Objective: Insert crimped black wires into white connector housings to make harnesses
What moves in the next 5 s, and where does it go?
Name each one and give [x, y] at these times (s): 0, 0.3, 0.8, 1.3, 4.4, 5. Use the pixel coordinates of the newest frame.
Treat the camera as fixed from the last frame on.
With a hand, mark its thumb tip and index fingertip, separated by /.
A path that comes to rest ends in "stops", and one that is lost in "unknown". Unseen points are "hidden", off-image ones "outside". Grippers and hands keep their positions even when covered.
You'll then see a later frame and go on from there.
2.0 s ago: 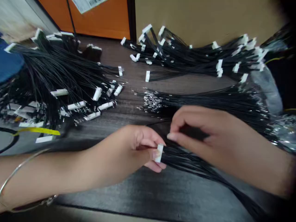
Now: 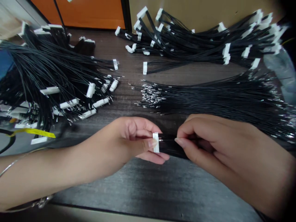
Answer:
crimped black wire: [194, 140] [187, 142] hidden hidden hidden hidden
crimped black wire: hidden hidden [195, 100] [198, 137] [190, 144] [183, 144]
right hand: [181, 135]/[182, 152] [175, 138]/[176, 154] [174, 97]/[173, 105] [178, 135]/[186, 146] [181, 141]/[171, 147] [173, 140]/[180, 160]

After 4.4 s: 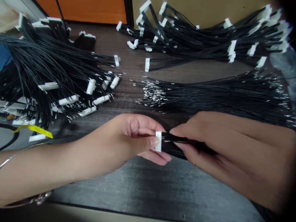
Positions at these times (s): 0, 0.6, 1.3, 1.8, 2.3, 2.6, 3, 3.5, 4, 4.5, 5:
crimped black wire: [194, 144] [187, 143] [186, 142] [194, 141] [187, 138] [190, 139] [192, 143] [195, 143] [196, 138] [192, 139] hidden
left hand: [171, 139]/[174, 141] [167, 140]/[171, 142] [167, 141]/[172, 144] [166, 139]/[173, 138] [169, 139]/[175, 140] [169, 139]/[176, 139] [174, 144]/[177, 141] [175, 142]/[177, 137] [172, 141]/[174, 139] [174, 142]/[176, 144] [177, 148]/[174, 147]
right hand: [184, 141]/[174, 146] [176, 139]/[183, 160] [178, 136]/[181, 157] [193, 143]/[172, 143] [181, 129]/[169, 140] [182, 134]/[172, 145] [182, 134]/[175, 148] [182, 134]/[177, 150] [181, 135]/[184, 153] [170, 134]/[175, 155] [179, 138]/[183, 156]

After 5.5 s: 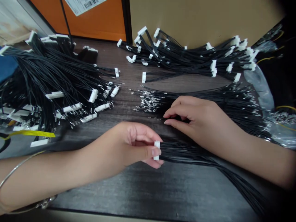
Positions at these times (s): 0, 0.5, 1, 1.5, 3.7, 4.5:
white connector housing with black wires: [157, 150] [156, 145] [156, 146] [157, 147] [155, 144] [155, 144]
crimped black wire: hidden [198, 133] [183, 146] hidden hidden hidden
left hand: [177, 163]/[165, 148] [164, 147]/[166, 140] [163, 148]/[169, 144] [168, 153]/[169, 146] [164, 146]/[168, 141] [163, 145]/[166, 141]
right hand: [170, 116]/[165, 120] [180, 129]/[180, 144] [174, 140]/[177, 157] [166, 127]/[166, 136] unknown

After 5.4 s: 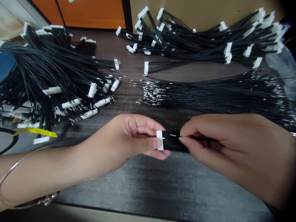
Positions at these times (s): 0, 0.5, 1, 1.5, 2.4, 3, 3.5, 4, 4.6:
white connector housing with black wires: [160, 140] [170, 141] [158, 136] [155, 141] [154, 141] [157, 141] stops
crimped black wire: [199, 138] [227, 123] [209, 155] [194, 147] [185, 149] hidden hidden hidden hidden
crimped black wire: hidden hidden hidden hidden hidden [195, 99] [197, 139] [193, 140] [188, 142]
left hand: [168, 141]/[172, 137] [179, 166]/[193, 138] [181, 141]/[169, 136] [167, 142]/[170, 139] [167, 142]/[169, 143] [171, 140]/[165, 139] [167, 141]/[166, 135] stops
right hand: [170, 137]/[183, 149] [200, 113]/[188, 126] [194, 146]/[186, 161] [190, 147]/[187, 168] [176, 139]/[172, 156] [179, 97]/[177, 102] [200, 131]/[207, 146] unknown

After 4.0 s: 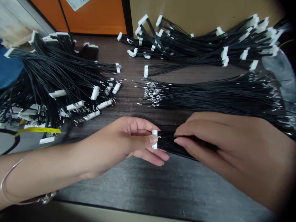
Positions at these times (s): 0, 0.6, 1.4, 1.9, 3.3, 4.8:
white connector housing with black wires: [155, 139] [155, 139] [157, 140] [156, 141] [158, 141] [159, 145]
crimped black wire: [191, 140] [187, 142] [187, 149] [182, 147] [191, 141] hidden
left hand: [166, 140]/[165, 137] [166, 140]/[166, 137] [169, 140]/[169, 138] [168, 141]/[168, 142] [169, 143]/[171, 146] [185, 152]/[166, 147]

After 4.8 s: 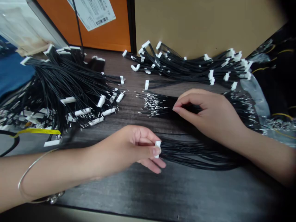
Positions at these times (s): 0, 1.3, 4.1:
crimped black wire: [192, 109] [184, 146] hidden
left hand: [179, 156]/[164, 151] [164, 147]/[167, 143] [168, 156]/[170, 153]
right hand: [177, 106]/[176, 113] [176, 142]/[172, 154] [184, 153]/[179, 168]

